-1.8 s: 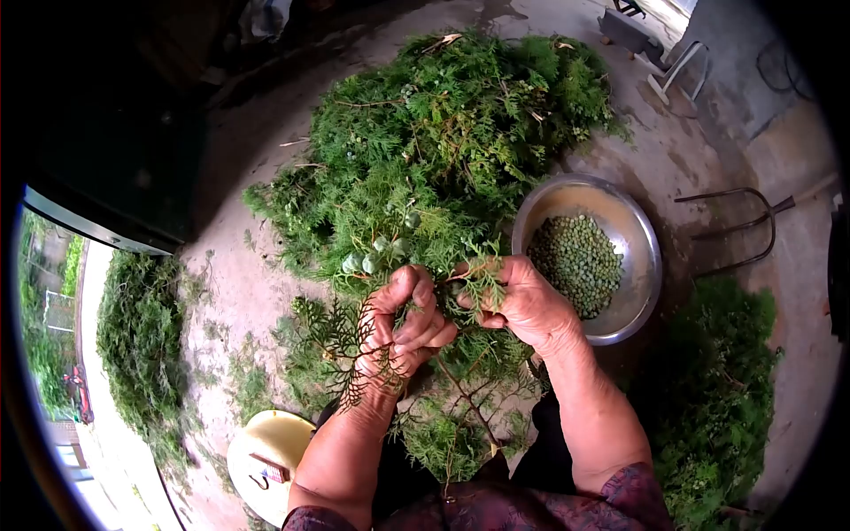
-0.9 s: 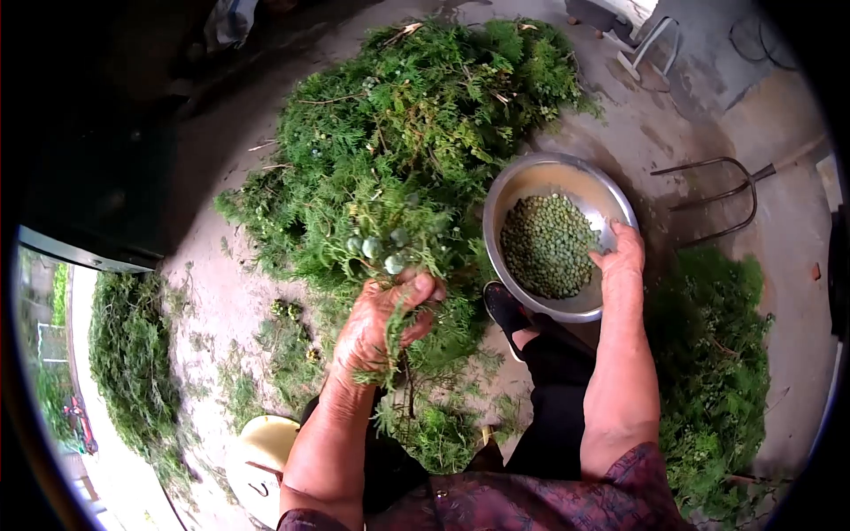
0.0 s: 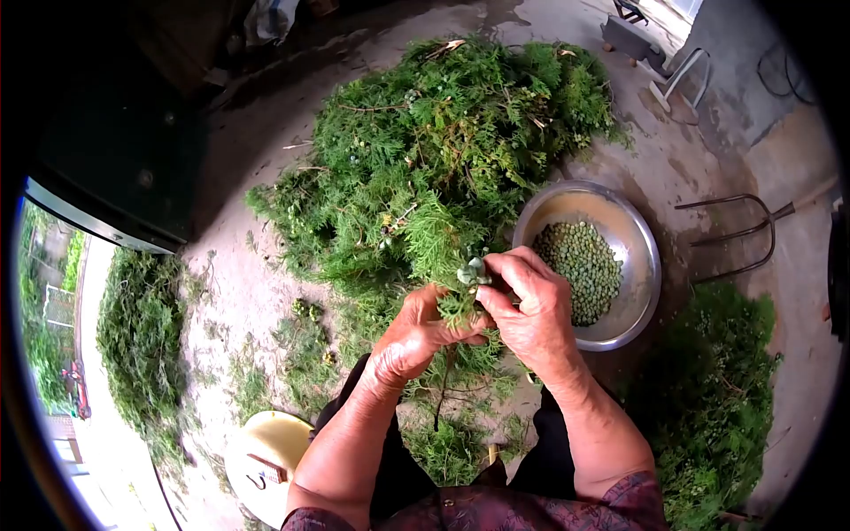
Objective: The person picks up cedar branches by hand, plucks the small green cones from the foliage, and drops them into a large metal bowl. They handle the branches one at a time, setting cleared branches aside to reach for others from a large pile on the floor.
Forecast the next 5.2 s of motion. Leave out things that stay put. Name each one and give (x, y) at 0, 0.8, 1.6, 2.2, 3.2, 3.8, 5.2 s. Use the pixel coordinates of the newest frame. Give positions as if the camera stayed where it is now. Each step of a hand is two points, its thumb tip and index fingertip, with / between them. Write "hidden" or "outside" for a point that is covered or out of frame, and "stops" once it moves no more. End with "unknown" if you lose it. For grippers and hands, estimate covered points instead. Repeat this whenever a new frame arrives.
large cedar branch with blue-green cones: (445, 279) (452, 279) (439, 281) (442, 293) (450, 291) (458, 297) (441, 296)
handful of blue-green cones: hidden hidden (539, 240) hidden (519, 284) hidden (490, 316)
left hand: (481, 311)/(480, 295) (462, 298)/(467, 317) (445, 298)/(445, 312) (451, 330)/(460, 309) (447, 288)/(449, 281) (444, 284)/(450, 276) (431, 295)/(436, 316)
right hand: (483, 287)/(490, 265) (503, 258)/(490, 269) (540, 239)/(539, 233) (521, 266)/(507, 242) (505, 260)/(502, 261) (470, 286)/(474, 265) (476, 279)/(470, 292)

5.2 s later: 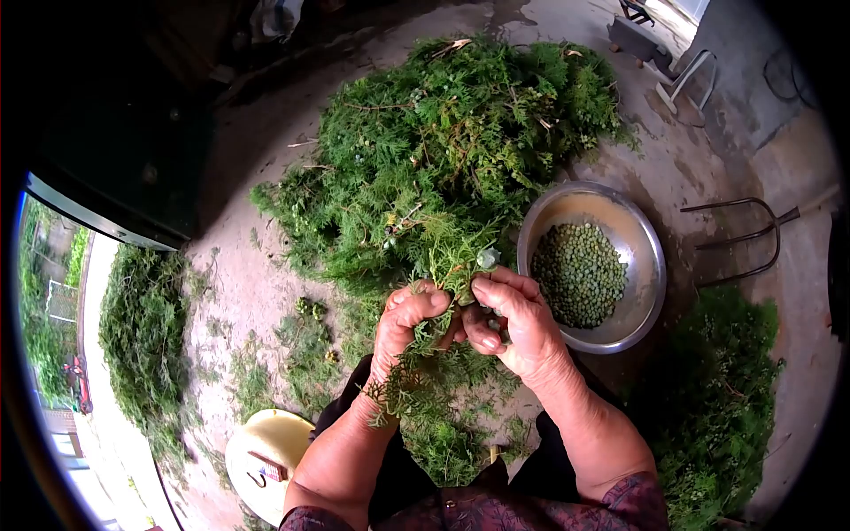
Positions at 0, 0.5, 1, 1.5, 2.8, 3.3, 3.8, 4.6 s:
large cedar branch with blue-green cones: (445, 299) (441, 297) (449, 295) (457, 293) (376, 304) (376, 322) (397, 320) (434, 310)
handful of blue-green cones: (494, 320) (504, 301) (507, 281) (509, 291) (625, 277) hidden hidden hidden
left hand: (435, 298)/(440, 319) (422, 291)/(424, 327) (440, 275)/(446, 283) (444, 278)/(448, 290) (329, 251)/(348, 245) (303, 260)/(324, 248) (344, 268)/(350, 276) (457, 338)/(456, 311)
right hand: (480, 282)/(474, 295) (509, 260)/(474, 258) (486, 283)/(481, 268) (504, 259)/(492, 259) (634, 256)/(635, 250) (535, 273)/(525, 260) (482, 296)/(473, 281) (469, 312)/(453, 268)

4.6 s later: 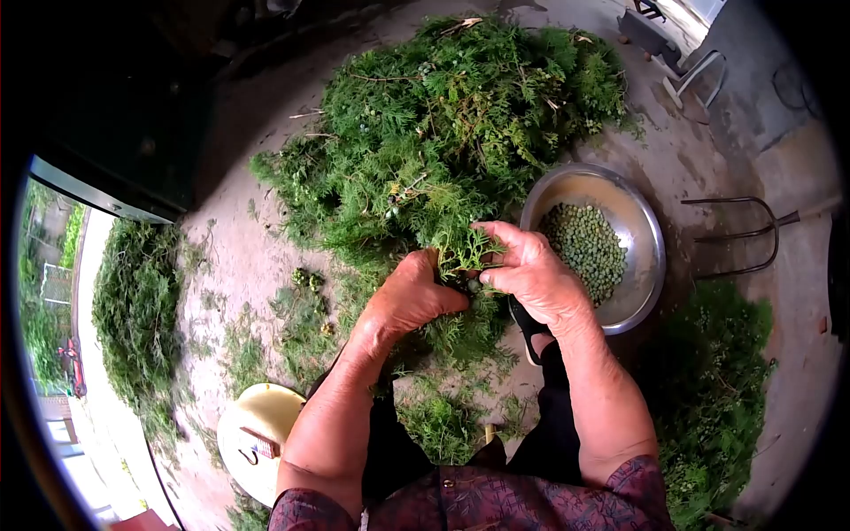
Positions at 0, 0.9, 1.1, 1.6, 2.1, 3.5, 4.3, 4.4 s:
large cedar branch with blue-green cones: (445, 272) (442, 261) (434, 258) (443, 258) (407, 257) (513, 205) hidden hidden
left hand: (468, 301)/(466, 275) (458, 276)/(459, 261) (449, 261)/(449, 245) (450, 263)/(447, 227) (349, 220)/(354, 215) (380, 266)/(390, 259) (400, 442)/(397, 434) (230, 411)/(242, 417)
right hand: (481, 275)/(466, 230) (507, 223)/(508, 219) (494, 243)/(490, 232) (485, 259)/(479, 255) (603, 220)/(606, 207) (527, 295)/(516, 294) (508, 448)/(504, 435) (507, 433)/(502, 428)

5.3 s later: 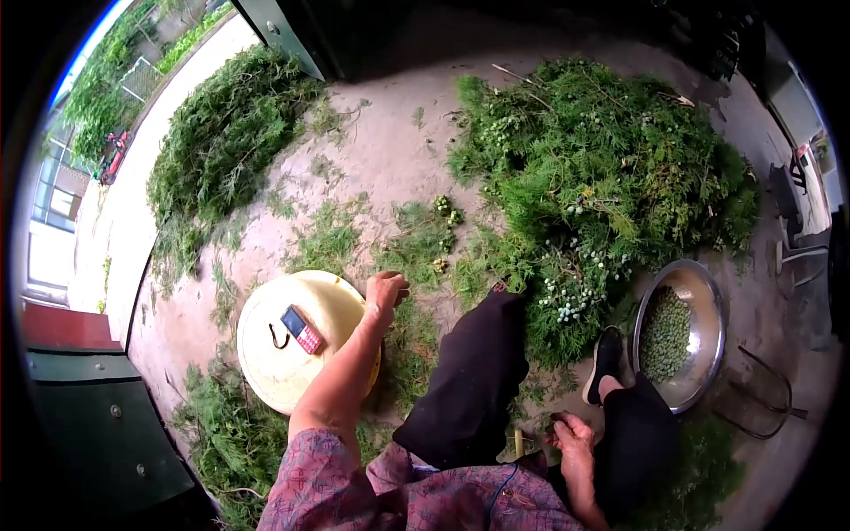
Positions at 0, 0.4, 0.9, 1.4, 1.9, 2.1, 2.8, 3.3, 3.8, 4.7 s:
small cedar sprig with green cones: (428, 223) (428, 223) (428, 223) (428, 223) (428, 223) (428, 223) (441, 240) (557, 321) (601, 470) outside
small yellowish cone cluster: (438, 264) (438, 264) (444, 265) (466, 272) (525, 290) (532, 323) (585, 313) (673, 401) (667, 467) (618, 471)
left hand: (403, 276)/(404, 274) (406, 262)/(405, 260) (438, 270)/(443, 255) (475, 275)/(471, 269) (480, 232)/(479, 236) (427, 244)/(415, 223) (436, 253)/(436, 245) (552, 378)/(561, 312) (561, 492)/(582, 466) (610, 486)/(611, 480)
right hand: (557, 423)/(553, 418) (551, 412)/(547, 409) (551, 407)/(547, 405) (563, 369)/(557, 369) (528, 271)/(522, 274) (534, 305)/(528, 307) (584, 323)/(589, 297) (682, 425)/(684, 397) (670, 491)/(678, 472) (605, 499)/(645, 477)

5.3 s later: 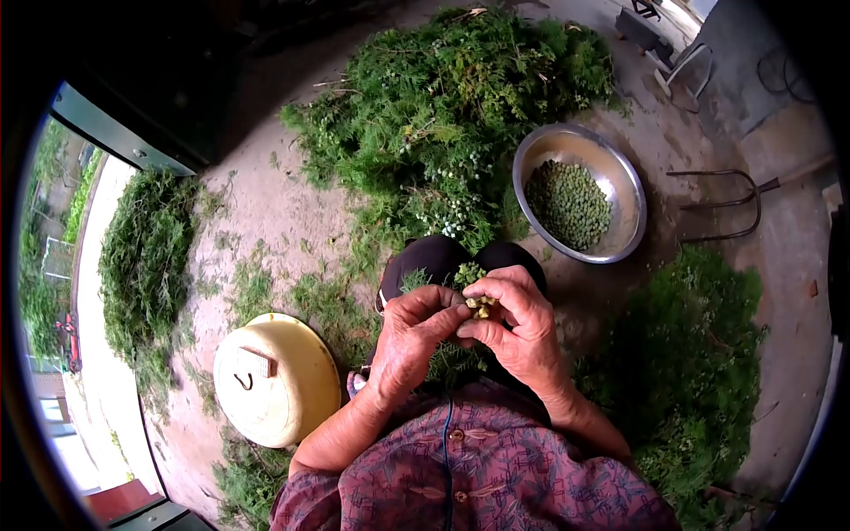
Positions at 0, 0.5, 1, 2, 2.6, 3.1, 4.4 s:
small cedar sprig with green cones: (449, 348) (449, 348) (449, 348) (449, 348) (465, 302) (475, 319) (479, 328)
left hand: (461, 305)/(464, 311) (458, 301)/(465, 306) (459, 303)/(466, 305) (303, 282)/(295, 267) (454, 311)/(445, 301) (475, 299)/(473, 295) (480, 340)/(481, 330)
right hand: (465, 325)/(476, 292) (496, 292)/(489, 286) (478, 307)/(476, 291) (640, 197)/(631, 188) (482, 297)/(477, 270) (500, 326)/(501, 315) (491, 324)/(489, 304)

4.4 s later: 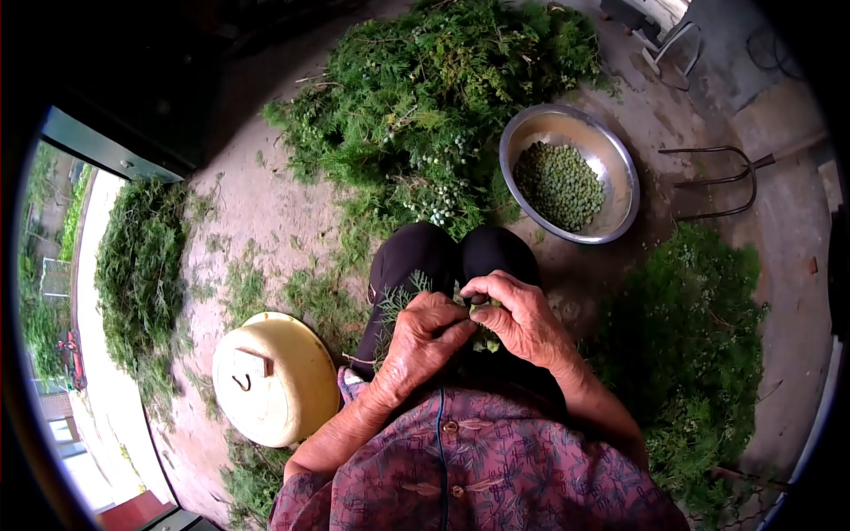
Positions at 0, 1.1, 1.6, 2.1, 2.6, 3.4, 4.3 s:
small cedar sprig with green cones: (458, 316) (462, 324) (460, 314) (441, 306) (485, 313) (477, 315) (471, 320)
handful of green cones: hidden (490, 311) (495, 310) (543, 263) (575, 229) hidden hidden
left hand: (467, 328)/(467, 317) (467, 322)/(462, 329) (452, 309)/(457, 306) (459, 315)/(458, 313) (462, 300)/(469, 297) (452, 301)/(461, 297) (455, 325)/(455, 317)
right hand: (475, 311)/(473, 290) (487, 263)/(478, 288) (489, 274)/(474, 278) (450, 304)/(456, 290) (590, 208)/(574, 209) (490, 308)/(473, 277) (517, 258)/(506, 246)

